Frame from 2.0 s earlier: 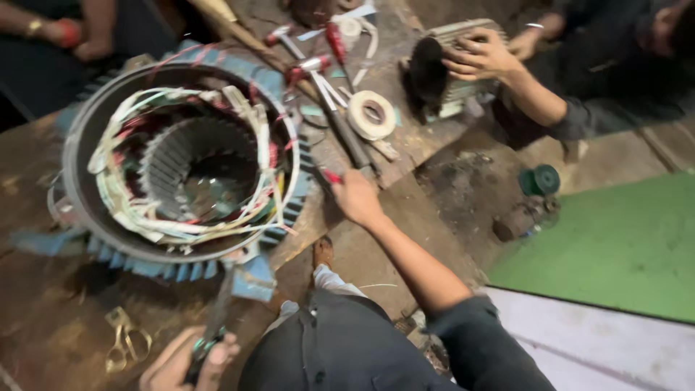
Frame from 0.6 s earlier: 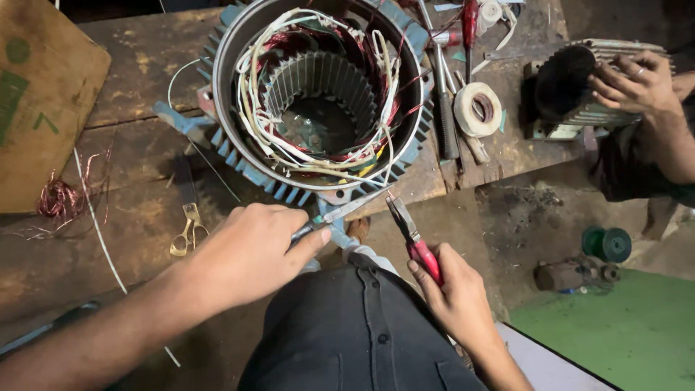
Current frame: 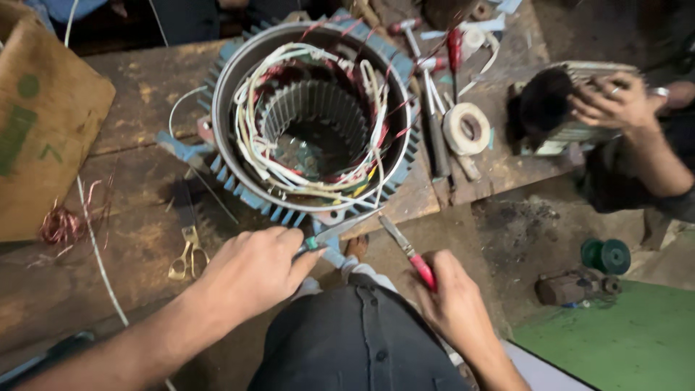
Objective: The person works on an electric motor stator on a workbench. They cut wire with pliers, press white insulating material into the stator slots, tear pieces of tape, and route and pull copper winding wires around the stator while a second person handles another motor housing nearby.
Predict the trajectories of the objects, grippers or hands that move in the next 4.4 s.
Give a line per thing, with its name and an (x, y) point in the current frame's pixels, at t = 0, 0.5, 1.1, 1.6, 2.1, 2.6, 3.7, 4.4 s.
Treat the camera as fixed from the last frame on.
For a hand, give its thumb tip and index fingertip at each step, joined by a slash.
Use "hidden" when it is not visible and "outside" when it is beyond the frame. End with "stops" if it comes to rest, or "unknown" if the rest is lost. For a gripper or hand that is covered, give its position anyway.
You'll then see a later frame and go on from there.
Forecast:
red-handled pliers: (414, 257) (423, 254) (416, 259) (423, 265) (410, 246) (418, 263) (421, 265) (415, 286)
left hand: (314, 255)/(289, 256) (324, 253)/(302, 245) (316, 258)/(293, 252) (317, 253)/(292, 249) (319, 251)/(294, 249) (331, 248)/(301, 250) (319, 255)/(297, 248) (310, 258)/(287, 251)
right hand: (411, 287)/(422, 273) (426, 279)/(429, 255) (414, 279)/(427, 249) (412, 284)/(417, 272) (398, 259)/(419, 253) (403, 278)/(406, 263) (410, 276)/(420, 258) (407, 300)/(422, 295)

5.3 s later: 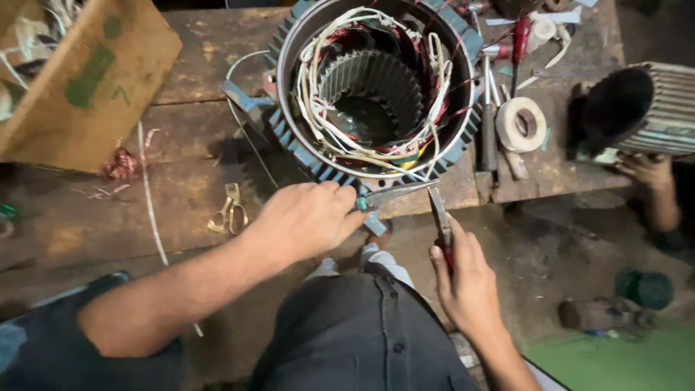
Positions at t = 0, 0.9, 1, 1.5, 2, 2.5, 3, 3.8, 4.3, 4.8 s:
red-handled pliers: (446, 239) (452, 254) (457, 252) (449, 250) (449, 256) (449, 202) (437, 189) hidden hidden hidden
teal-handled needle-nose pliers: (363, 202) (368, 200) (367, 202) (360, 209) (347, 274) (478, 209) (431, 167) hidden hidden hidden
white-sleeved copper lead wires: (428, 177) (428, 177) (428, 177) (428, 177) (428, 177) (428, 177) (428, 177) (399, 176) (395, 185) (390, 178)
left hand: (362, 218)/(339, 209) (364, 218)/(347, 212) (364, 219)/(343, 212) (359, 225)/(337, 216) (356, 283)/(354, 253) (481, 236)/(460, 209) (373, 223)/(366, 201) (398, 216)/(385, 187) (408, 222)/(390, 192) (398, 200)/(384, 191)
right hand: (435, 250)/(450, 219) (450, 264)/(441, 242) (447, 264)/(449, 241) (442, 259)/(444, 235) (444, 269)/(439, 245) (474, 195)/(440, 200) (420, 159)/(418, 146) (441, 161)/(439, 149) (405, 198)/(384, 181) (399, 189)/(389, 179)

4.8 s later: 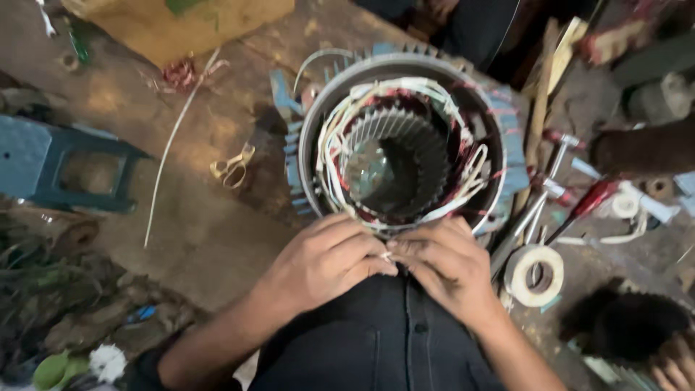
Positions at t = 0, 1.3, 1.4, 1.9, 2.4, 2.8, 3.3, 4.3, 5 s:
white-sleeved copper lead wires: (387, 254) (406, 250) (403, 249) (401, 252) (400, 250) (400, 252) (400, 254) (393, 255) (387, 255)
left hand: (388, 270)/(381, 254) (394, 263)/(394, 249) (394, 262)/(395, 248) (390, 257)/(376, 256) (391, 257)/(372, 256) (392, 257)/(376, 254) (389, 256)/(371, 255) (385, 258)/(383, 248) (370, 261)/(375, 249)
right hand: (398, 259)/(395, 246) (417, 259)/(414, 244) (412, 261)/(409, 240) (416, 257)/(413, 248) (409, 255)/(409, 244) (400, 257)/(406, 245) (399, 253)/(408, 243) (399, 262)/(400, 248) (399, 257)/(401, 246)

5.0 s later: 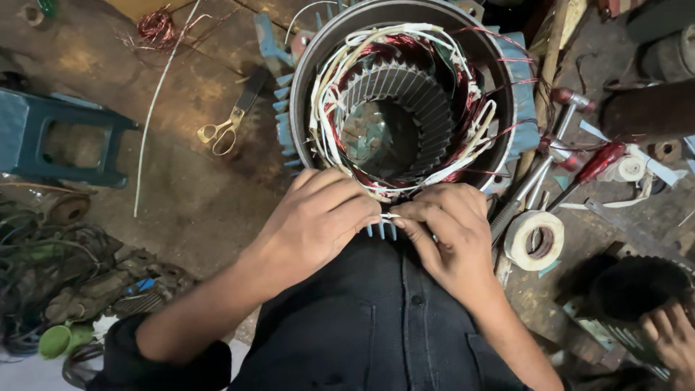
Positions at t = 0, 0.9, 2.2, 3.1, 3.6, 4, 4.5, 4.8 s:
white-sleeved copper lead wires: (388, 216) (402, 204) (404, 208) (402, 209) stops
left hand: (369, 226)/(374, 213) (387, 215)/(381, 200) (379, 217)/(391, 198) (380, 220)/(390, 205) (380, 220)/(389, 202) (377, 221)/(388, 205) (384, 224)/(396, 203) (393, 225)/(393, 210)
right hand: (399, 221)/(402, 210) (421, 212)/(427, 202) (415, 215)/(422, 206) (414, 215)/(421, 207) (412, 217)/(419, 207) (410, 216)/(419, 207) (410, 217)/(418, 209) (414, 221)/(420, 209)

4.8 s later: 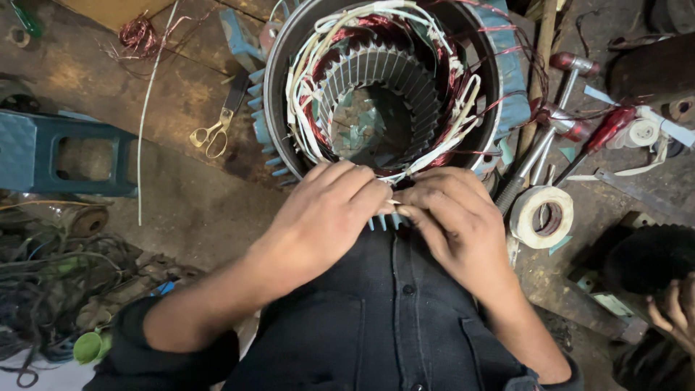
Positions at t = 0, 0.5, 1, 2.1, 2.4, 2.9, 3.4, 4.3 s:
large roll of white tape: (542, 216) (542, 216) (542, 216) (542, 216) (542, 216) (558, 215) (549, 210) (468, 301)
white-sleeved copper lead wires: (392, 201) (399, 199) (399, 192) (397, 175) (399, 175) (387, 175) (397, 180) (397, 180)
left hand: (383, 213)/(382, 198) (387, 207)/(382, 195) (369, 207)/(384, 183) (362, 190)/(379, 168) (383, 187)/(384, 168) (335, 164)/(332, 149) (361, 251)/(381, 236) (416, 259)/(436, 222)
right hand: (406, 207)/(410, 195) (416, 203)/(417, 191) (419, 195)/(420, 181) (407, 179)/(416, 174) (408, 176)/(418, 173) (524, 216)/(549, 204) (519, 220)/(541, 212) (457, 390)/(477, 272)

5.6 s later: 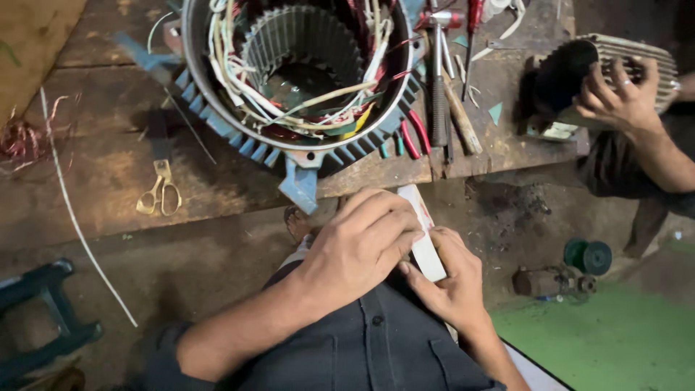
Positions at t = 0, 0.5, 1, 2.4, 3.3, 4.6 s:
large roll of white tape: (421, 234) (411, 241) (419, 239) (416, 266) (502, 206) (455, 189)
left hand: (412, 236)/(411, 221) (396, 243)/(377, 224) (399, 250)/(386, 209) (322, 187)/(324, 195) (458, 224)/(469, 187) (424, 194)/(417, 188)
right hand: (403, 267)/(417, 237) (395, 282)/(410, 244) (395, 286)/(413, 248) (436, 293)/(424, 264) (465, 243)/(474, 210) (440, 223)/(433, 191)

